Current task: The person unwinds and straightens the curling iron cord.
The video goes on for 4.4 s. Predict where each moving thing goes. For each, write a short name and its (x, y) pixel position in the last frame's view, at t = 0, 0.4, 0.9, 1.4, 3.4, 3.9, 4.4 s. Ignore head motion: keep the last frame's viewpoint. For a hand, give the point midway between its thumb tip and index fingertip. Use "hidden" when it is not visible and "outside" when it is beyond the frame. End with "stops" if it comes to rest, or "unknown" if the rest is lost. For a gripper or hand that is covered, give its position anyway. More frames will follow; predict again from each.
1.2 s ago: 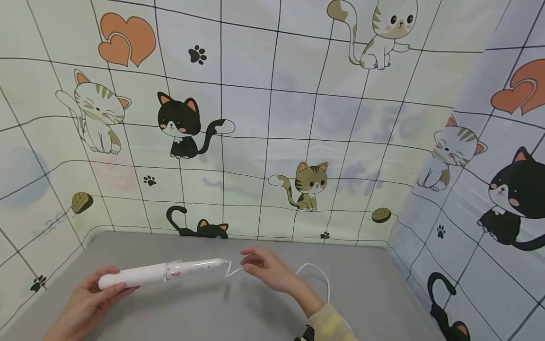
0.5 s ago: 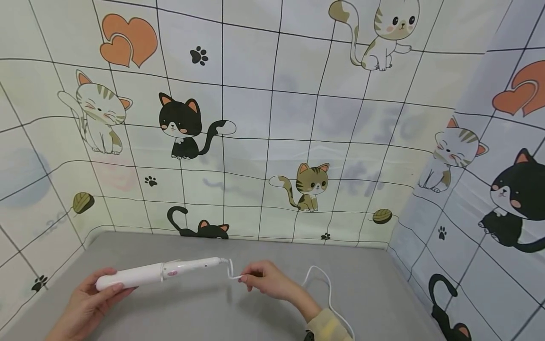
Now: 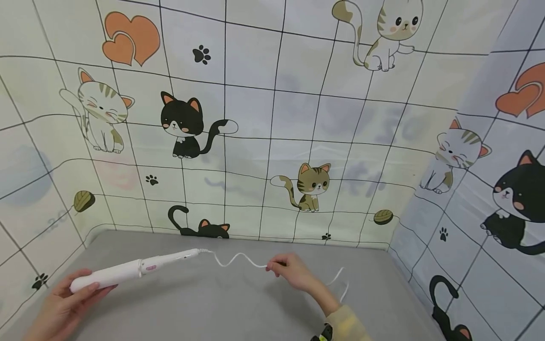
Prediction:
white curling iron with cord: (138, 268) (128, 272) (121, 275) (123, 274) (126, 275) stops
left hand: (95, 278) (86, 279) (77, 281) (92, 274) (120, 271) (131, 274) (141, 275)

